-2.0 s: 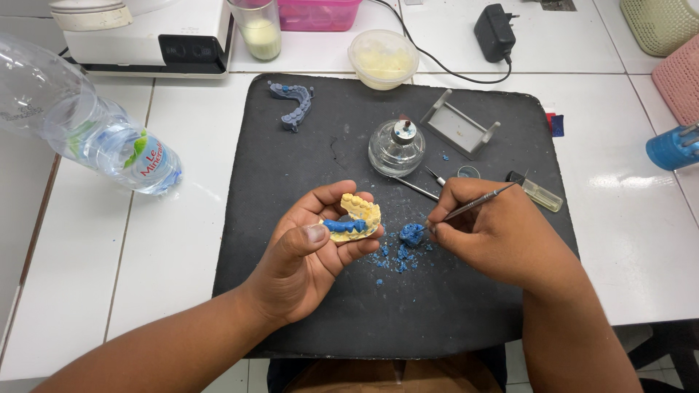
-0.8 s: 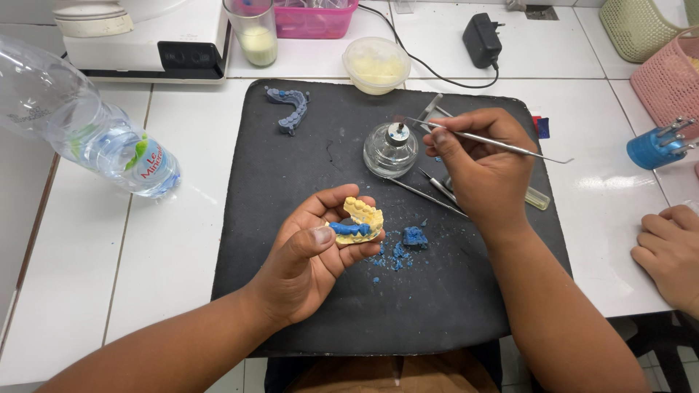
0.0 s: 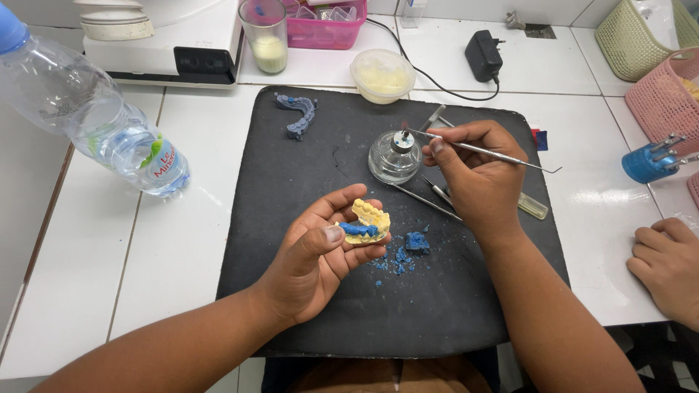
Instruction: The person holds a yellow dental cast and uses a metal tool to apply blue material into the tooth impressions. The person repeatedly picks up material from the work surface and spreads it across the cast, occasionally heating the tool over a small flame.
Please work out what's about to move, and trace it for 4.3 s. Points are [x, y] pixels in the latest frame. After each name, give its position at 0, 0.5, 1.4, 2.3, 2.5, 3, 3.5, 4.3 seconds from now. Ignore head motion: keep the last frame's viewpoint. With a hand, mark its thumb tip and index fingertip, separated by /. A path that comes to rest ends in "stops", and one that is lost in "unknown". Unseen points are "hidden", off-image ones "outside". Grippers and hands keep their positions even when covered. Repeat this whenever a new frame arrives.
yellow dental cast with blue wax: [365, 224] [361, 219] [366, 225] [366, 226] [366, 226] [375, 232] [382, 240] [390, 257]
double-ended metal wax tool: [484, 152] [491, 236] [493, 249] [496, 254] [497, 256] [517, 221] [537, 222] [528, 199]
left hand: [341, 226]/[363, 191] [337, 215]/[360, 195] [342, 224]/[366, 198] [340, 224]/[367, 199] [340, 223]/[367, 200] [355, 243]/[368, 194] [361, 275]/[375, 188] [362, 284]/[389, 210]
right hand: [438, 138]/[444, 136] [440, 233]/[454, 228] [429, 242]/[443, 237] [428, 249]/[442, 246] [428, 251]/[441, 247] [472, 216]/[486, 219] [492, 215]/[507, 216] [464, 218]/[473, 213]

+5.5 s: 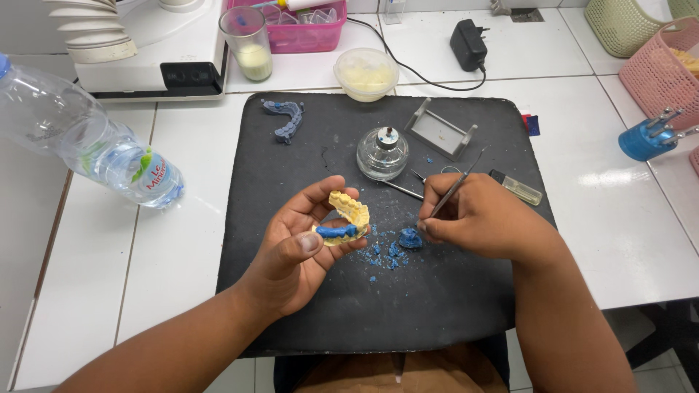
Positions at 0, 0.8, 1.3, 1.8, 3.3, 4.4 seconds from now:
double-ended metal wax tool: [451, 192] [463, 139] [453, 141] [454, 139] [461, 235] [460, 238]
left hand: [316, 235]/[342, 183] [319, 235]/[343, 186] [323, 238]/[347, 188] [324, 238]/[348, 188] [311, 220]/[342, 193] [311, 219]/[344, 195]
right hand: [423, 228]/[429, 225] [414, 130]/[421, 126] [408, 133]/[414, 132] [408, 132]/[413, 129] [400, 237]/[417, 231] [396, 241]/[410, 234]

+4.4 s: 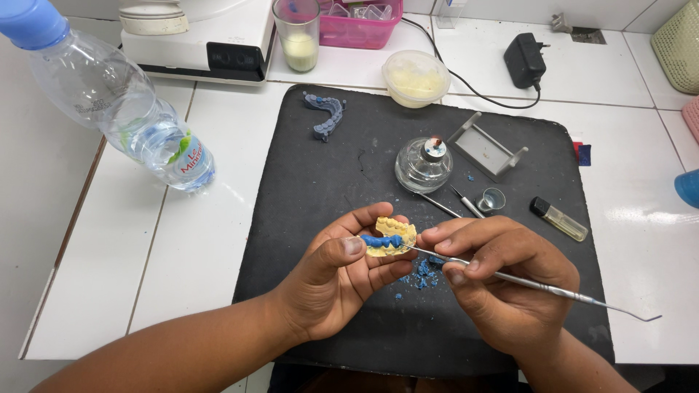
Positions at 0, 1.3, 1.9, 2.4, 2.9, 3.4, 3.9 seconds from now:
yellow dental cast with blue wax: [390, 238] [390, 236] [393, 237] [393, 234] [378, 222] [381, 226] [382, 228]
double-ended metal wax tool: [529, 283] [522, 270] [521, 262] [538, 252] [510, 228] [511, 225] [506, 216]
left hand: [363, 236]/[390, 210] [360, 220]/[395, 223] [362, 220]/[398, 225] [363, 219]/[396, 224] [346, 210]/[384, 219] stops
right hand: [452, 272]/[471, 269] [453, 257]/[465, 250] [455, 247]/[461, 241] [466, 238]/[476, 232] [469, 255]/[473, 250] [471, 251]/[473, 248] [461, 246]/[473, 248]

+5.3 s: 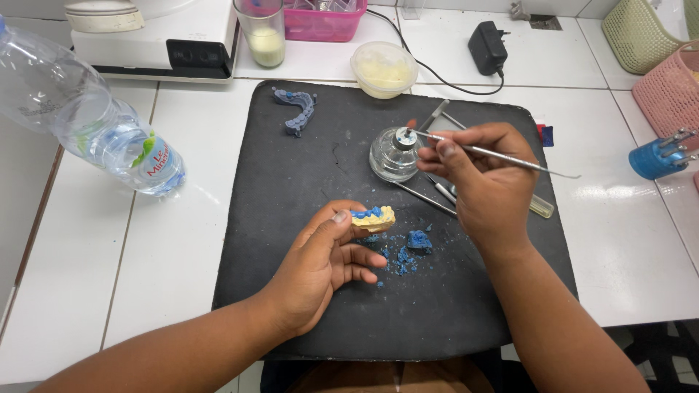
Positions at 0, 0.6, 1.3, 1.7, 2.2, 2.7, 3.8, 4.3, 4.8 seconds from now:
yellow dental cast with blue wax: [372, 217] [375, 216] [376, 218] [377, 219] [378, 220] [379, 221] [421, 269] [406, 254] [396, 245]
double-ended metal wax tool: [491, 154] [504, 232] [506, 247] [506, 249] [511, 253] [522, 249] [507, 151] [493, 148] [490, 147]
left hand: [344, 212]/[370, 217] [353, 221]/[368, 218] [357, 228]/[368, 223] [357, 227]/[370, 224] [356, 228]/[369, 224] [355, 227]/[371, 224] [397, 317]/[400, 222] [389, 291]/[384, 209] [384, 277]/[377, 206]
right hand: [447, 143]/[457, 138] [437, 223]/[456, 226] [432, 238]/[448, 236] [432, 240]/[448, 237] [432, 243]/[449, 240] [443, 242]/[460, 241] [461, 136]/[474, 135] [445, 134]/[456, 135] [447, 134]/[456, 135]

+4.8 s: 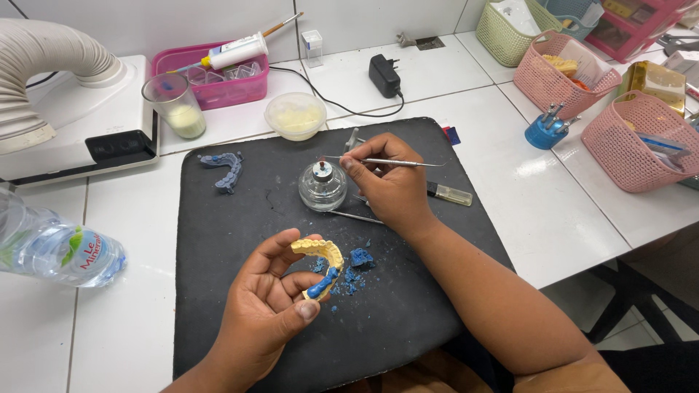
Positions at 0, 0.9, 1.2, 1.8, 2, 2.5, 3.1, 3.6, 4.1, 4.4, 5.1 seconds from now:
yellow dental cast with blue wax: [322, 267] [328, 269] [329, 268] [331, 271] [331, 271] [317, 261] [319, 263] [317, 261] [318, 260] [315, 263] [293, 260]
double-ended metal wax tool: [384, 162] [388, 160] [385, 159] [383, 163] [382, 164] [400, 186] [388, 201] [400, 159] [386, 161] [385, 161] [390, 237]
left hand: [314, 299]/[300, 236] [316, 304]/[303, 236] [317, 303]/[306, 236] [318, 306]/[308, 239] [317, 305]/[307, 239] [305, 295]/[294, 230] [304, 296]/[295, 232] [307, 296]/[295, 230] [309, 295]/[294, 232] [312, 295]/[299, 231] [298, 292]/[293, 239]
right hand: [345, 159]/[355, 158] [348, 157]/[358, 157] [347, 157]/[357, 157] [341, 163]/[350, 161] [339, 164]/[348, 162] [370, 221]/[374, 216] [371, 240]/[372, 237] [356, 165]/[364, 161] [341, 160]/[350, 159] [340, 159]/[348, 158] [349, 240]/[356, 234]

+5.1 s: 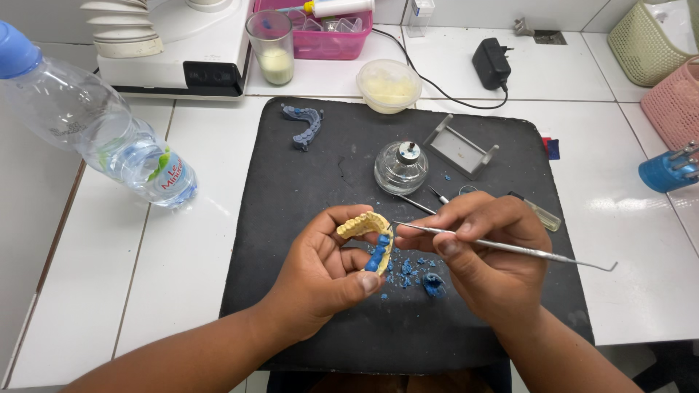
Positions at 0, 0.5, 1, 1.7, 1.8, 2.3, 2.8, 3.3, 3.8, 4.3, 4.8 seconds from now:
yellow dental cast with blue wax: [371, 239] [368, 257] [367, 257] [369, 257] [370, 258] [371, 258] [371, 258] [373, 264] [374, 265] [361, 246] [364, 252]
double-ended metal wax tool: [502, 247] [508, 278] [503, 292] [515, 281] [517, 282] [518, 282] [523, 263] [481, 152] [478, 154] [491, 241] [496, 285]
left hand: [373, 274]/[372, 217] [344, 257]/[381, 249] [346, 258]/[380, 252] [353, 255]/[382, 253] [353, 256]/[382, 252] [354, 257]/[382, 253] [355, 255]/[382, 252] [359, 265]/[384, 256] [359, 263]/[383, 258] [339, 238]/[372, 244] [337, 241]/[375, 247]
right hand: [449, 237]/[460, 233] [436, 268]/[450, 264] [425, 279]/[439, 275] [428, 269]/[441, 256] [428, 269]/[441, 256] [430, 272]/[442, 259] [439, 251]/[450, 237] [424, 143]/[443, 135] [420, 144]/[438, 138] [424, 232]/[443, 215] [413, 271]/[435, 251]

